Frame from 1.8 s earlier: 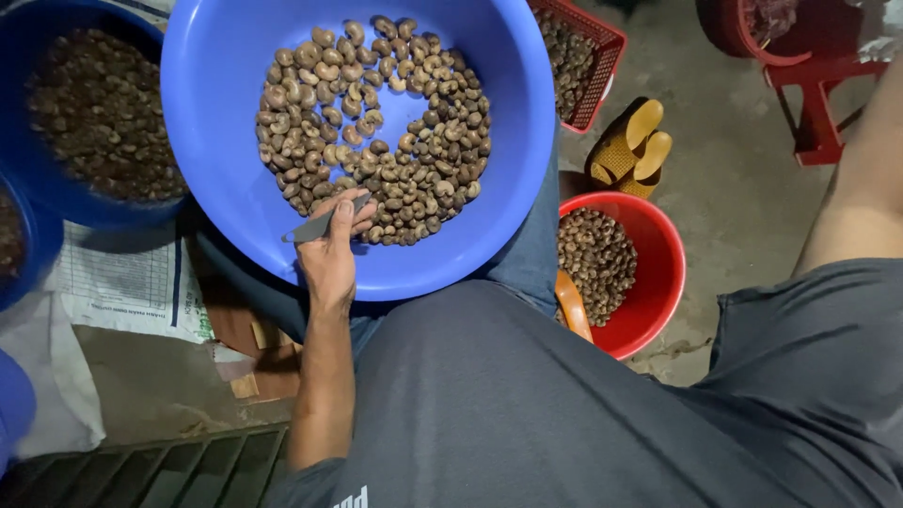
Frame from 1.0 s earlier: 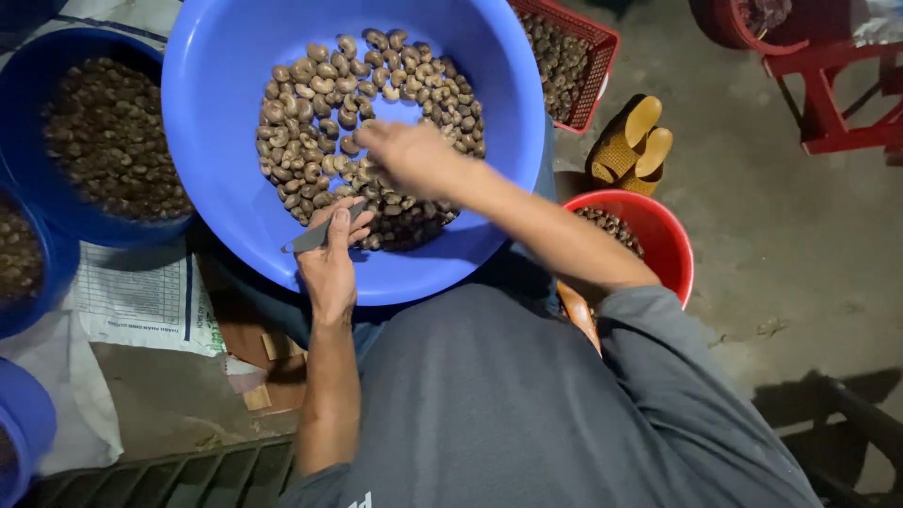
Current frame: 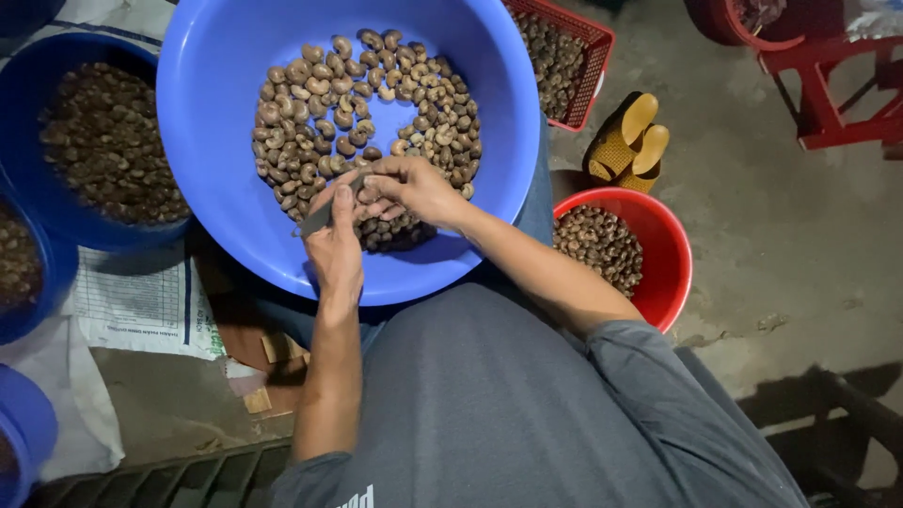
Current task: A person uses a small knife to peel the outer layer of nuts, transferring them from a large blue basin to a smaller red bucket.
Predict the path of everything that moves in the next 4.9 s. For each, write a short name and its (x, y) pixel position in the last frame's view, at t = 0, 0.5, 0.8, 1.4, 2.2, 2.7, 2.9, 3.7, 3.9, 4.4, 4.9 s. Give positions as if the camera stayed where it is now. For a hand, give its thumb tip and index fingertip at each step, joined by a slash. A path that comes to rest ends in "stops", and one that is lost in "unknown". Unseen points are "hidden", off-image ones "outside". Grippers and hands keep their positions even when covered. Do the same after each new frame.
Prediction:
handful of brown cashews: (371, 189) (378, 182) (380, 183) (381, 185) (382, 187) (384, 189) (384, 190) (610, 210) (616, 251) hidden hidden
left hand: (343, 188)/(352, 173) (350, 189)/(352, 174) (352, 192)/(360, 174) (347, 192)/(358, 174) (356, 197)/(367, 182) (357, 194)/(370, 177) (358, 197)/(371, 183) (344, 202)/(359, 186) stops
right hand: (372, 179)/(366, 176) (384, 176)/(384, 175) (385, 177)/(386, 177) (387, 177)/(383, 174) (387, 177)/(386, 175) (386, 180)/(384, 175) (389, 183)/(385, 174) (595, 201)/(602, 199) (607, 246)/(615, 246) (463, 161)/(445, 154) (408, 183)/(413, 178)

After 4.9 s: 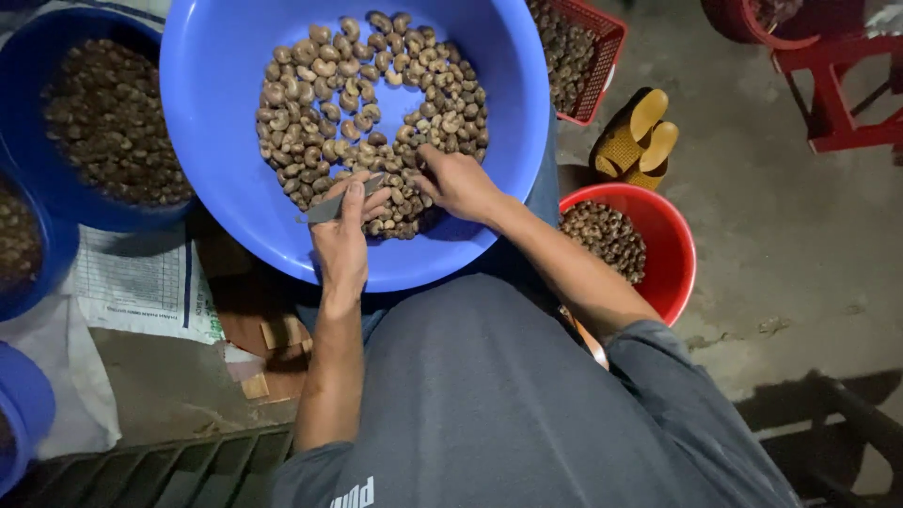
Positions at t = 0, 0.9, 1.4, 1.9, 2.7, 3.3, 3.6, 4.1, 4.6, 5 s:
small gray knife: (341, 202) (345, 206) (353, 207) stops
left hand: (353, 187)/(365, 174) (358, 185)/(378, 171) (371, 187)/(388, 177) stops
right hand: (418, 174)/(424, 168) (405, 180)/(402, 162) (401, 186)/(401, 171) (402, 185)/(403, 169) (402, 183)/(406, 170) (403, 181)/(416, 174) (400, 180)/(419, 183) (405, 175)/(406, 167) (406, 178)/(404, 170) (409, 183)/(407, 177)

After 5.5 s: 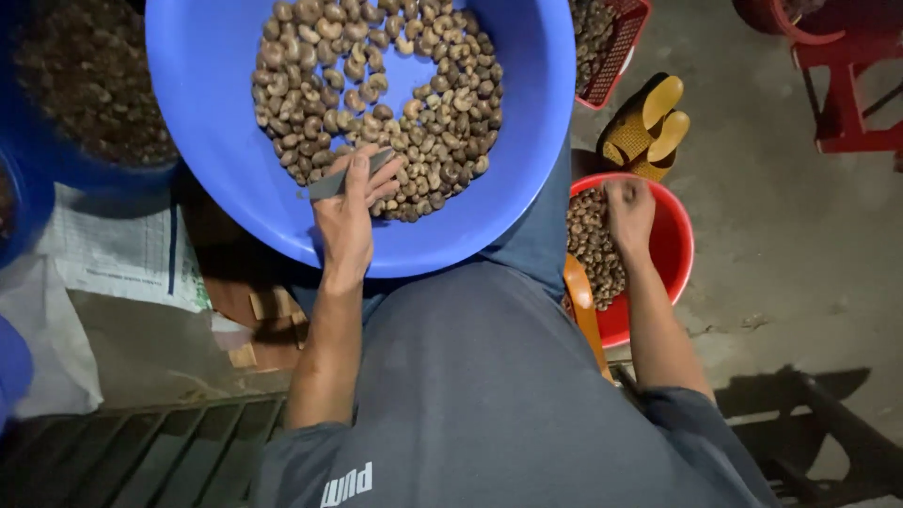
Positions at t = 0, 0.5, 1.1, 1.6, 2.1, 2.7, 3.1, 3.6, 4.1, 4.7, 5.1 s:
handful of brown cashews: hidden hidden hidden (392, 127) (392, 141) (392, 144) (393, 144) (397, 148) (400, 149) (541, 151) (618, 236)
left hand: (359, 159)/(376, 146) (358, 163)/(370, 148) (355, 161)/(367, 150) (349, 152)/(360, 133) (363, 157)/(374, 138) (355, 154)/(368, 135) (355, 157)/(371, 139) (359, 160)/(374, 143) (354, 162)/(371, 145) (362, 167)/(377, 150) (366, 171)/(381, 156)
right hand: (609, 178)/(617, 182) (591, 121)/(599, 103) (434, 57)/(433, 44) (397, 120)/(390, 106) (396, 142)/(390, 131) (390, 151)/(391, 127) (395, 154)/(396, 126) (395, 157)/(396, 139) (396, 156)/(401, 142) (518, 144)/(534, 135) (602, 233)/(618, 236)

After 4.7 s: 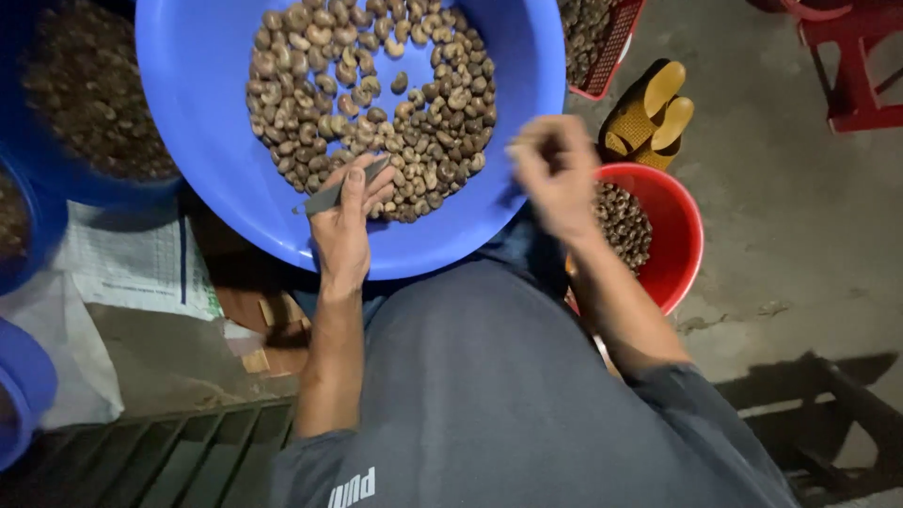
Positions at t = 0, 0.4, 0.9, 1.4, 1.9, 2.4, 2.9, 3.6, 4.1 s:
handful of brown cashews: (533, 148) (625, 228) hidden hidden hidden hidden hidden hidden hidden
handful of brown cashews: hidden hidden hidden hidden (393, 155) (390, 159) (389, 158) (395, 164) (623, 152)
right hand: (510, 143)/(525, 133) (608, 226)/(625, 228) (540, 92)/(538, 70) (451, 73)/(438, 55) (394, 155)/(385, 146) (393, 164)/(388, 146) (394, 165)/(402, 153) (392, 166)/(398, 153) (599, 140)/(613, 134)

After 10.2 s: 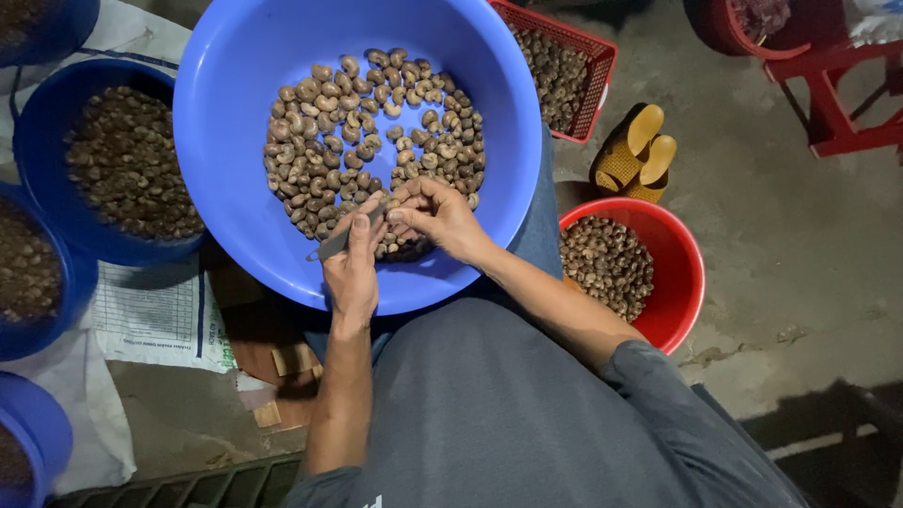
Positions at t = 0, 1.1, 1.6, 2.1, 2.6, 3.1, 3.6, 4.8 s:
right hand: (394, 212)/(395, 198) (393, 213)/(399, 196) (397, 212)/(394, 195) (392, 213)/(406, 219) (402, 202)/(396, 215) (401, 208)/(389, 209) (394, 215)/(392, 197) (397, 219)/(397, 202)

